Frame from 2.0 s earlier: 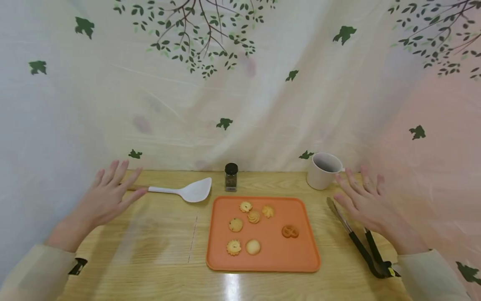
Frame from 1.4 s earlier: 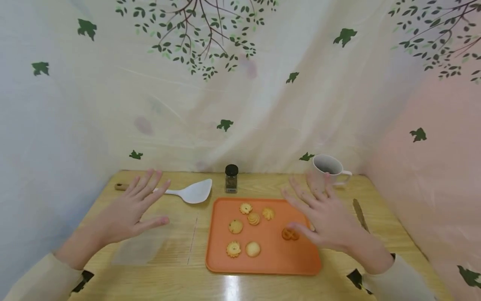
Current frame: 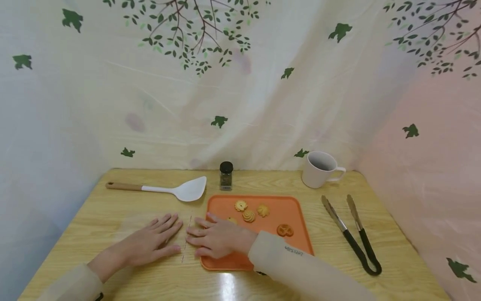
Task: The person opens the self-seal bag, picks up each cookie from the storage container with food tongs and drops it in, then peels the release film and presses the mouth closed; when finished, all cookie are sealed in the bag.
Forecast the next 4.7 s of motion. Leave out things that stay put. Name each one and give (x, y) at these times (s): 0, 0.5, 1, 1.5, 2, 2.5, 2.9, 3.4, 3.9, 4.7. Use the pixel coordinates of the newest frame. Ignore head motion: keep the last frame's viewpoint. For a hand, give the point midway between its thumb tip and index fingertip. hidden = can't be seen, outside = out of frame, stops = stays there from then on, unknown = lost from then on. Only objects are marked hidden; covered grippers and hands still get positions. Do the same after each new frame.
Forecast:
left hand: (182, 234) (181, 234) (178, 232) (174, 229) (167, 224) (170, 227) (171, 227) (168, 227) stops

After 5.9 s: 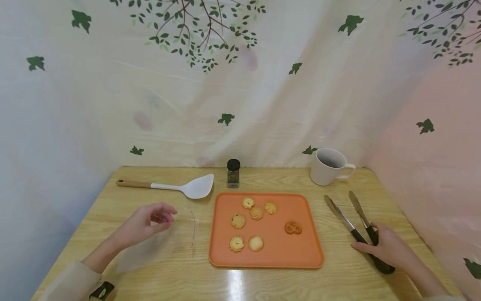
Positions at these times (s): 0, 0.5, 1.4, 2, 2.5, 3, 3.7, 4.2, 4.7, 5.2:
metal tongs with black handles: (362, 232) (358, 233) (356, 233) (360, 233) (359, 229) (339, 235) (333, 236) stops
right hand: (360, 234) (358, 237) (357, 237) (361, 236) (363, 233) (346, 240) (339, 239) stops

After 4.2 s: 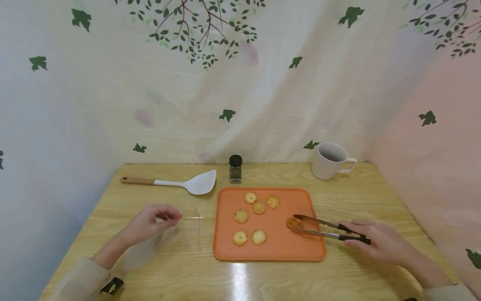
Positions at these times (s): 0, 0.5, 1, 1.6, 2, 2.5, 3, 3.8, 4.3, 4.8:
metal tongs with black handles: (335, 230) (335, 230) (334, 229) (334, 229) (331, 227) (330, 225) (333, 226) (288, 220) (228, 223) (211, 219)
brown pretzel-shaped cookie: (295, 223) (294, 224) (294, 223) (294, 220) (294, 219) (298, 217) (301, 218) (256, 218) (198, 227) hidden
right hand: (342, 234) (343, 233) (341, 233) (342, 232) (339, 230) (338, 230) (343, 231) (299, 223) (239, 225) (223, 222)

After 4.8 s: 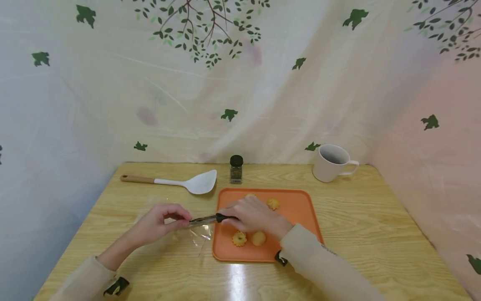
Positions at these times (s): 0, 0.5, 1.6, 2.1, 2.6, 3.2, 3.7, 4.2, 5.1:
metal tongs with black handles: (211, 219) (208, 220) (204, 217) (212, 217) (215, 217) (215, 219) (217, 218) (250, 221) (297, 238)
left hand: (189, 222) (191, 221) (184, 218) (185, 217) (186, 213) (186, 214) (184, 214) (182, 214) (178, 217)
right hand: (223, 222) (219, 222) (216, 220) (221, 216) (226, 218) (226, 219) (227, 218) (261, 222) (307, 238)

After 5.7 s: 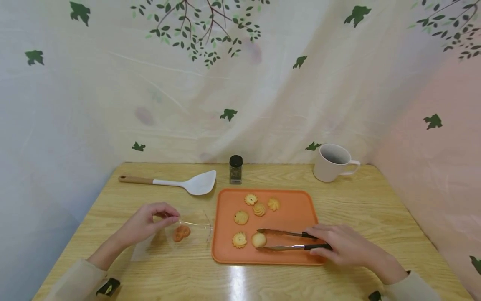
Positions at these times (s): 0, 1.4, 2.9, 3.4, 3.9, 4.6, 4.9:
metal tongs with black handles: (297, 241) (295, 240) (243, 221) (234, 221) (223, 222) (217, 218) (211, 221)
plain pale round cookie: (259, 240) (258, 241) (208, 228) (200, 228) (189, 232) (185, 224) (180, 229)
right hand: (307, 241) (304, 240) (253, 221) (243, 223) (236, 228) (227, 222) (222, 224)

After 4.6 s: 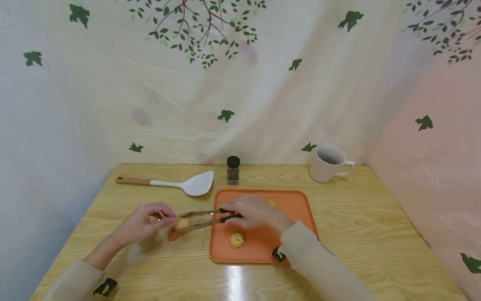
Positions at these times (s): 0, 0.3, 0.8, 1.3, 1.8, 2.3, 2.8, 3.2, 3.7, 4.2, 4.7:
metal tongs with black handles: (214, 217) (208, 221) (203, 221) (209, 219) (224, 220) (261, 229) (272, 236) stops
plain pale round cookie: (183, 224) (178, 229) (170, 231) stops
right hand: (225, 222) (220, 224) (211, 223) (219, 222) (236, 223) (271, 227) (282, 236) stops

